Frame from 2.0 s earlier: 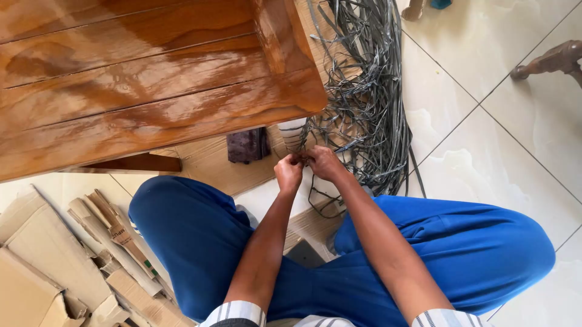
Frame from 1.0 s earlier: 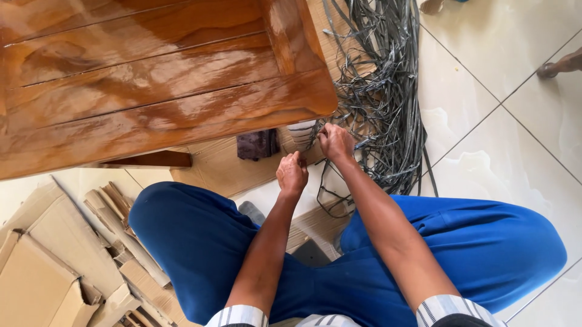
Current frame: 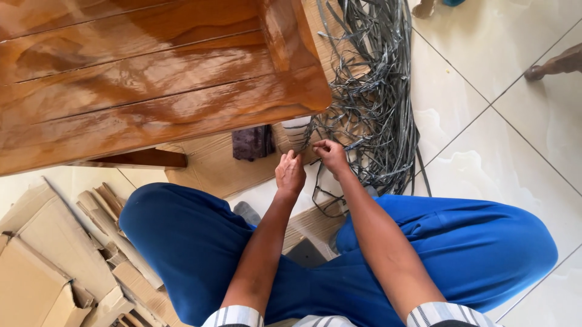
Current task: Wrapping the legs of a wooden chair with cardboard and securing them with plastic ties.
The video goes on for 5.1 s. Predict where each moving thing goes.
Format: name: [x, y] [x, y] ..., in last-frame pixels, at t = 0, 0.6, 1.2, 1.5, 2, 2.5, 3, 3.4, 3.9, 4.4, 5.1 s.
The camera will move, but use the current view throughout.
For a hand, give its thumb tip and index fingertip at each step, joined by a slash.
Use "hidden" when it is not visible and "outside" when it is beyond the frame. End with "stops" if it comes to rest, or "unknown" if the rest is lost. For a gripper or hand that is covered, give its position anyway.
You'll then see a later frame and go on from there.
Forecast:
left hand: [296, 165]/[299, 164] [305, 158]/[303, 157] [301, 149]/[302, 150] [303, 149]/[301, 151] [302, 150]/[302, 151] [299, 149]/[303, 151] [301, 148]/[307, 149] [304, 149]/[303, 148] [301, 149]/[301, 150] [297, 151]/[298, 150] [299, 157]/[299, 154]
right hand: [315, 150]/[313, 145] [309, 151]/[306, 149] [309, 151]/[306, 148] [309, 152]/[305, 148] [308, 150]/[307, 145] [308, 150]/[304, 145] [307, 147]/[306, 145] [308, 147]/[306, 146] [313, 150]/[312, 144] [316, 144]/[315, 144] [312, 161]/[313, 160]

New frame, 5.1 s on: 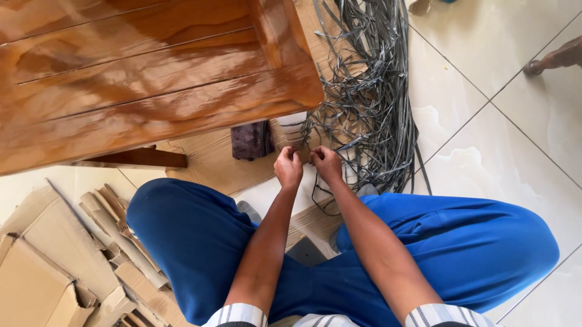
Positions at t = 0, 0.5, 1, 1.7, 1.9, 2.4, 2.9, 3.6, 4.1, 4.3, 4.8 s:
glossy wooden chair: [147, 71] [147, 71] [147, 71] [147, 71] [147, 71] [147, 71] [150, 73] [161, 55] [152, 58] stops
bundle of grey plastic ties: [373, 98] [373, 98] [373, 98] [373, 98] [373, 98] [373, 98] [373, 98] [373, 98] [388, 63] [403, 69] [409, 80]
left hand: [297, 152]/[297, 149] [296, 165]/[289, 144] [286, 172]/[283, 161] [256, 184]/[258, 174] [240, 186]/[240, 177] [40, 195]/[28, 202] [4, 164]/[34, 133] [233, 163]/[221, 162] [273, 167]/[269, 158] [284, 164]/[280, 156] [296, 167]/[293, 160]
right hand: [311, 155]/[311, 154] [313, 163]/[312, 164] [301, 168]/[300, 166] [257, 182]/[256, 180] [242, 184]/[241, 183] [260, 174]/[268, 157] [322, 121]/[363, 91] [340, 111]/[334, 109] [375, 115]/[380, 101] [397, 123]/[402, 108] [342, 130]/[338, 115]

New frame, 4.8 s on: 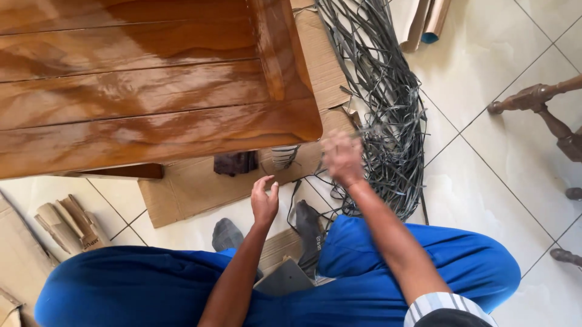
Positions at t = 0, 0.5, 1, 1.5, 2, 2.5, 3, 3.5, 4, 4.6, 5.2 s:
glossy wooden chair: [141, 73] [141, 73] [141, 73] [151, 58] [148, 86] [148, 86] [148, 86] [140, 78] [121, 76] [96, 80] [38, 145]
bundle of grey plastic ties: [387, 114] [390, 115] [395, 108] [391, 98] [356, 135] stops
left hand: [277, 185]/[275, 177] [278, 185]/[275, 176] [322, 151]/[285, 137] [312, 143]/[290, 129] [294, 172]/[269, 139] [250, 181]/[246, 173] [131, 172]/[132, 173] outside [23, 153]/[2, 148] [240, 162]/[190, 151] [178, 196]/[152, 169]
right hand: [323, 153]/[321, 138] [341, 190]/[346, 172] [335, 153]/[343, 157] [345, 152]/[358, 138] [303, 204]/[295, 198] [322, 195]/[325, 194] [343, 173]/[353, 173] [304, 150]/[294, 139] [279, 167]/[275, 163] [251, 146]/[249, 144] [280, 8]/[273, 8]

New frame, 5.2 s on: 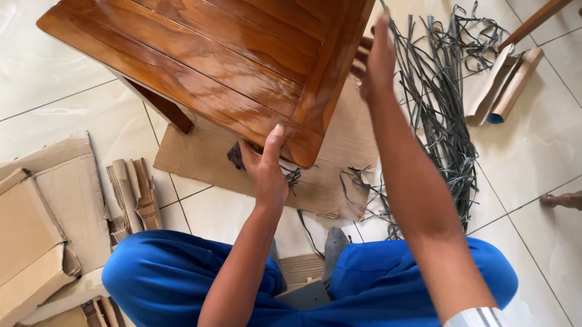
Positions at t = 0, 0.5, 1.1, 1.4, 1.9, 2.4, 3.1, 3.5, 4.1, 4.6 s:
glossy wooden chair: [223, 55] [238, 49] [255, 54] [257, 50] [271, 55] [258, 59] stops
bundle of grey plastic ties: [446, 127] [446, 127] [446, 127] [446, 127] [446, 127] [446, 127] [446, 127] [429, 149] [435, 142] [438, 145]
large flat cardboard sheet: [323, 163] [323, 163] [323, 163] [323, 163] [323, 163] [323, 163] [294, 137] [293, 128] [297, 129] [300, 131]
left hand: [276, 133]/[254, 114] [250, 118]/[239, 102] [214, 96]/[213, 83] [189, 80]/[190, 84] [164, 61]/[176, 59] [171, 118]/[172, 114] [290, 177]/[287, 177] [313, 195]/[311, 183] [311, 191]/[308, 183] [309, 191]/[306, 185]
right hand: [387, 17]/[367, 25] [353, 6]/[350, 15] [346, 18]/[342, 24] [339, 27]/[340, 37] [330, 36]/[329, 45] [278, 198]/[270, 180] [337, 205]/[334, 203] [368, 198]/[367, 197] [400, 178]/[406, 170] [385, 194]/[395, 187]

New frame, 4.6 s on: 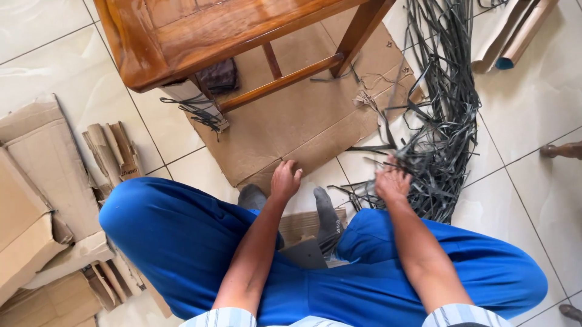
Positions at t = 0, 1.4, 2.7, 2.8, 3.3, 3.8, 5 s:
bundle of grey plastic ties: [441, 127] [438, 115] [426, 118] stops
rolled cardboard strip: [104, 154] [104, 154] [104, 154] [101, 167] [155, 155] [149, 162] [106, 182]
bunch of folded cardboard strips: [126, 153] [126, 153] [126, 153] [119, 163] [169, 162] [165, 168] [181, 181]
left hand: [300, 171]/[297, 164] [298, 182]/[297, 176] [130, 193]/[123, 192] [139, 192]/[138, 191] [163, 185]/[164, 182] [142, 187]/[132, 198] [105, 169]/[87, 164]
right hand: [379, 172]/[390, 165] [421, 175]/[426, 178] [255, 183]/[255, 181] [261, 180]/[259, 179] [261, 178]/[260, 177] [263, 178]/[263, 177] [251, 177]/[248, 175]

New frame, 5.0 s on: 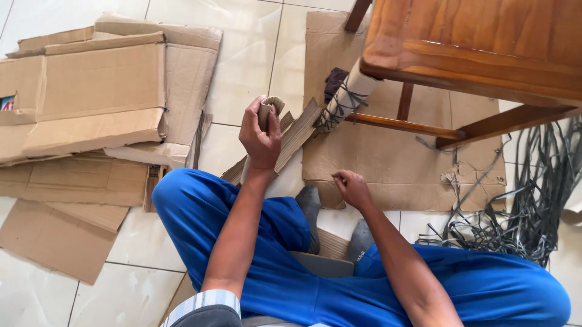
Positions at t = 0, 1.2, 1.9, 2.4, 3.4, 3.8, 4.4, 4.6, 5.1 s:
rolled cardboard strip: [268, 116] [409, 164] [396, 147] [405, 149] [394, 152] [385, 151] [375, 156] stops
left hand: [272, 107]/[264, 96] [401, 178]/[402, 164] [387, 147]/[398, 142] [398, 151]/[407, 151] [364, 155]/[366, 147] [356, 152]/[357, 142] [342, 152]/[344, 144] stops
right hand: [335, 181]/[333, 177] [402, 183]/[407, 180] [394, 161]/[392, 162] [425, 159]/[429, 153] [405, 164]/[415, 156] [396, 164]/[407, 155] [393, 190]/[395, 187] [398, 208]/[407, 209] [412, 194]/[411, 188]

